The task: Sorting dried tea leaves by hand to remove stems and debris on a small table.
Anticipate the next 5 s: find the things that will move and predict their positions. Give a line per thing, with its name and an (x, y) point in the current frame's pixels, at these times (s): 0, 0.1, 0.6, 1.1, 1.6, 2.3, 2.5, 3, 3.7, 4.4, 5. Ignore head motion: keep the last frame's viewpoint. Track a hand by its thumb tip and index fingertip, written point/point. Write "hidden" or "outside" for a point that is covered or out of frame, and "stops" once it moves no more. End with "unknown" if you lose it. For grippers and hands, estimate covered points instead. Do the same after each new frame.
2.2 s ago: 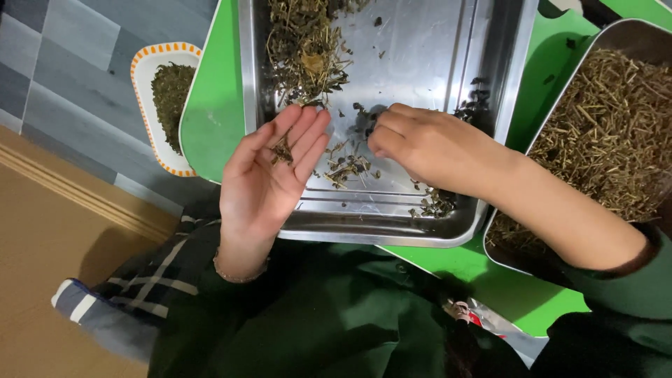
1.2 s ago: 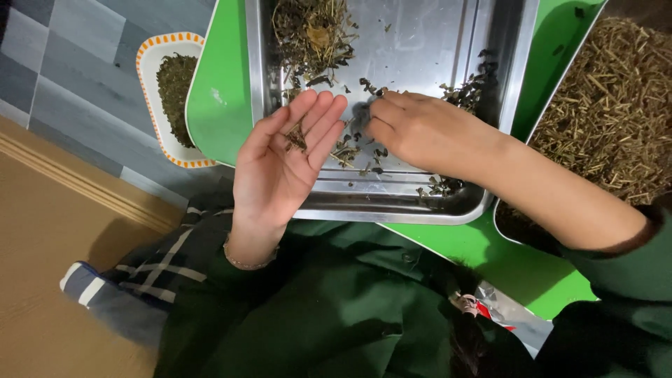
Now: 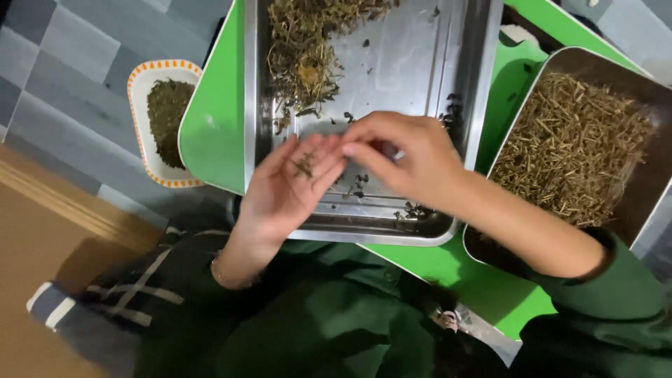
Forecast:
small bunch of tea stems: (304, 165) (292, 159) (296, 163) (334, 184) (313, 179) (297, 167) (311, 169) (278, 154) (287, 156) (268, 147) (272, 146)
left hand: (290, 138)/(306, 141) (275, 129)/(289, 140) (279, 130)/(317, 119) (325, 156)/(350, 158) (296, 139)/(333, 134) (279, 135)/(319, 122) (296, 138)/(340, 126) (257, 126)/(295, 107) (270, 130)/(311, 108) (244, 122)/(281, 95) (249, 123)/(286, 96)
right hand: (345, 153)/(344, 145) (360, 162)/(361, 161) (352, 179)/(358, 173) (352, 177)/(340, 168) (373, 166)/(372, 161) (380, 199)/(380, 191) (365, 188)/(364, 181) (347, 187)/(350, 178) (362, 158)/(362, 147) (332, 171)/(327, 165) (363, 149)/(360, 142)

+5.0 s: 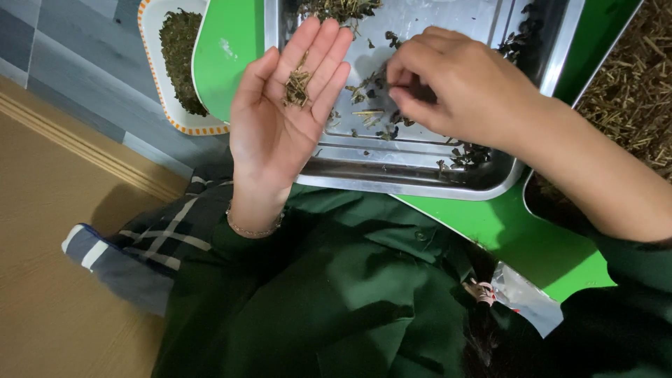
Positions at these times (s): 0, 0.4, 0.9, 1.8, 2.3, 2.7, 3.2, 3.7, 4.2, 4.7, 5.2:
small bunch of tea stems: (297, 86) (301, 89) (305, 86) (351, 111) (307, 100) (308, 101) (346, 130) (273, 99) (270, 97) (269, 96) (340, 124)
left hand: (271, 55)/(315, 23) (274, 58)/(319, 26) (280, 56)/(323, 27) (335, 83)/(384, 61) (285, 64)/(319, 47) (285, 69)/(316, 56) (329, 91)/(353, 91) (239, 65)/(270, 50) (236, 63)/(269, 42) (236, 65)/(266, 43) (323, 84)/(350, 86)
right hand: (404, 91)/(402, 82) (375, 122)/(375, 110) (385, 113)/(384, 103) (378, 104)/(370, 96) (414, 106)/(405, 102) (408, 109)/(401, 98) (366, 111)/(357, 103) (377, 114)/(380, 108) (381, 120)/(374, 120) (341, 127)/(342, 114) (354, 126)/(336, 120)

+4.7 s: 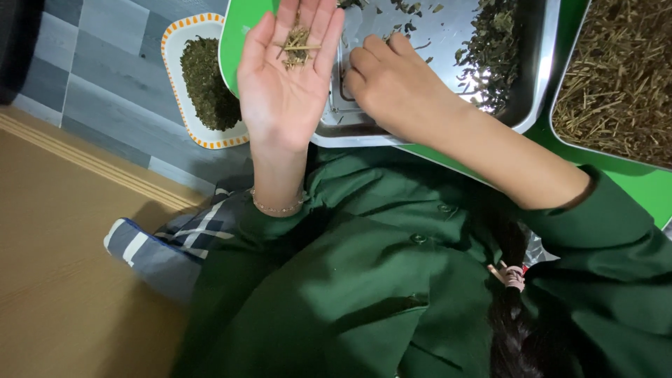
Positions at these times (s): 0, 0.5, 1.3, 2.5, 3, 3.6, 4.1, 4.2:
small bunch of tea stems: (296, 47) (360, 76) (289, 34) (297, 42) (298, 46) (300, 43) (317, 47) (281, 38)
left hand: (268, 21)/outside (341, 39)/(366, 36) (261, 5)/outside (270, 13)/outside (273, 17)/outside (274, 13)/outside (290, 18)/(310, 5) (254, 13)/outside
right hand: (359, 89)/(359, 78) (374, 58)/(359, 48) (475, 51)/(469, 31) (420, 39)/(409, 35) (427, 33)/(424, 30) (425, 11)/(427, 7) (343, 33)/(333, 9) (360, 6)/(365, 4)

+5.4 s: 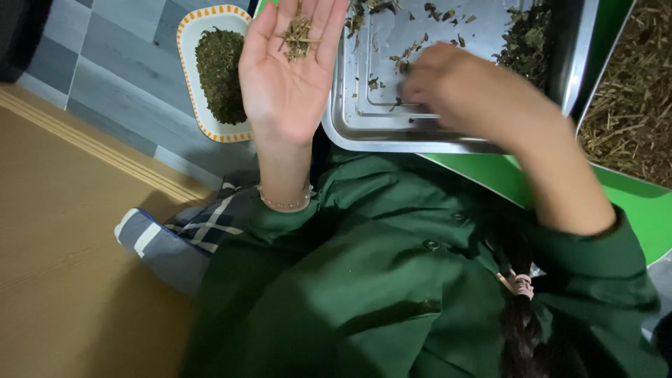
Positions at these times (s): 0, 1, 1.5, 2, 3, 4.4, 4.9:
small bunch of tea stems: (297, 37) (344, 48) (403, 80) (343, 40) (351, 44) (364, 56) (341, 45)
left hand: (269, 10)/outside (325, 15)/outside (389, 45)/(435, 23) (322, 9)/outside (328, 13)/outside (350, 24)/(369, 19) (323, 11)/outside
right hand: (435, 97)/(413, 93) (446, 51)/(442, 41) (434, 65)/(427, 48) (424, 78)/(425, 68) (434, 58)/(423, 53) (390, 47)/(370, 34) (414, 50)/(409, 47)

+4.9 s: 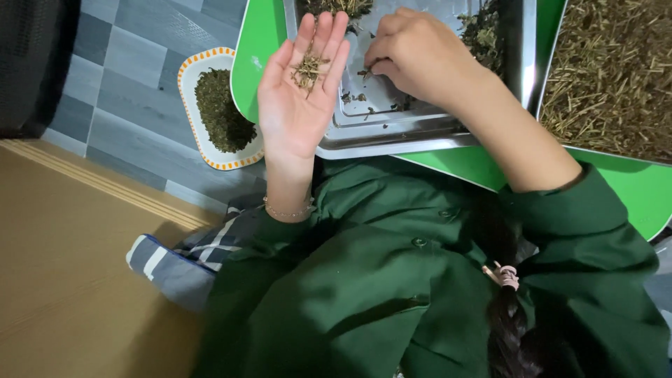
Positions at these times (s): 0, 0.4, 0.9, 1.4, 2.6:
small bunch of tea stems: (308, 70) (307, 69) (312, 69) (330, 83) (309, 68)
left hand: (288, 44)/(310, 18) (289, 43)/(309, 19) (292, 43)/(314, 17) (315, 50)/(346, 24) (290, 43)/(315, 15)
right hand: (379, 65)/(374, 63) (383, 80)/(379, 73) (366, 77)/(367, 69) (343, 73)/(343, 65) (388, 65)/(383, 54)

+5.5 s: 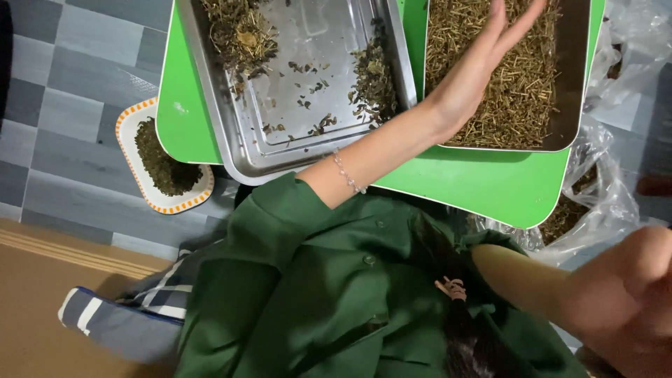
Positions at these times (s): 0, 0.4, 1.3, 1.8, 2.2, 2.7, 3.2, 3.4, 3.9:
loose pile of dark green tea leaves: (373, 80) (373, 80) (373, 80) (356, 67) (352, 86) (333, 94) (337, 88) (339, 94) (339, 94)
left hand: (493, 18)/outside outside (178, 96)/(169, 71) (168, 88)/(160, 64) (173, 88)/(166, 65) (211, 88)/(185, 58) (219, 86)/(197, 59) (221, 86)/(200, 58) (235, 67)/(231, 36)
right hand: (513, 250)/(638, 261) outside/(641, 285) (284, 189)/(284, 131) (286, 126)/(310, 64) (274, 162)/(282, 102) (294, 198)/(317, 147) (302, 181)/(344, 133) (290, 204)/(312, 145) (286, 240)/(270, 207)

